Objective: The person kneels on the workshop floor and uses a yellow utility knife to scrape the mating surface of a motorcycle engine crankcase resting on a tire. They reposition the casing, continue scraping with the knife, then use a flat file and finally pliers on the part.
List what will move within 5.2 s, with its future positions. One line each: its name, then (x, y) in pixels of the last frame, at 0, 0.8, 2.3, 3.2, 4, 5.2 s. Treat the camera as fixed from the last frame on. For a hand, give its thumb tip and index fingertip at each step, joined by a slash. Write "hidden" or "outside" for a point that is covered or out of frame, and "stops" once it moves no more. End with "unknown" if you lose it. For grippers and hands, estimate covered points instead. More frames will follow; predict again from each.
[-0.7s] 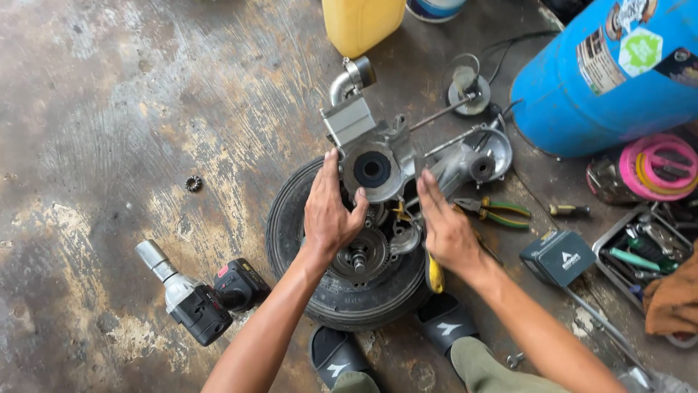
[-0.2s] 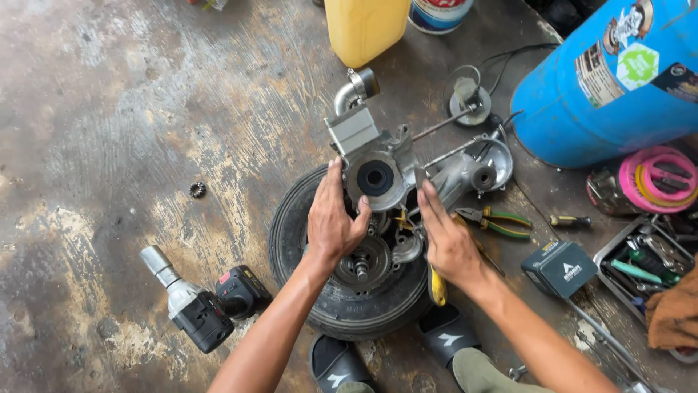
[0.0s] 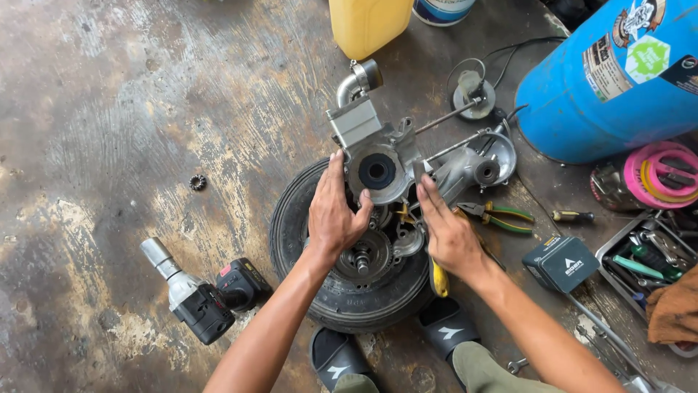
flat file with yellow handle: (431, 230) (430, 225) (428, 245) (429, 243) (432, 229) (436, 225)
right hand: (431, 215)/(418, 187) (429, 208)/(412, 177) (432, 221)/(419, 188) (425, 229)/(410, 200) (423, 211)/(406, 185) (432, 212)/(405, 189)

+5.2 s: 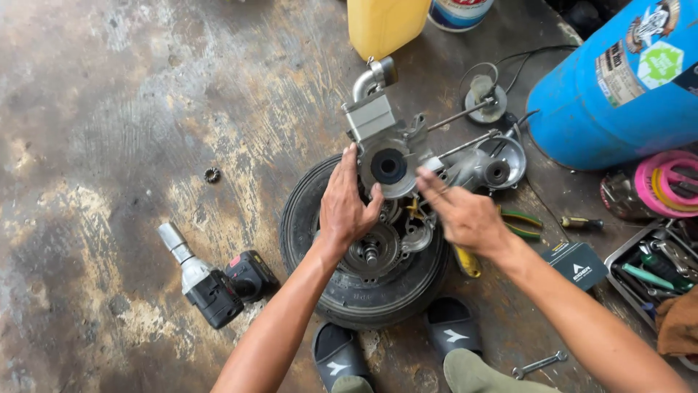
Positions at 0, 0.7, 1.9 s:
flat file with yellow handle: (447, 216) (448, 221) (494, 214)
right hand: (443, 203)/(418, 179) (445, 204)/(430, 173) (483, 197)/(489, 180)

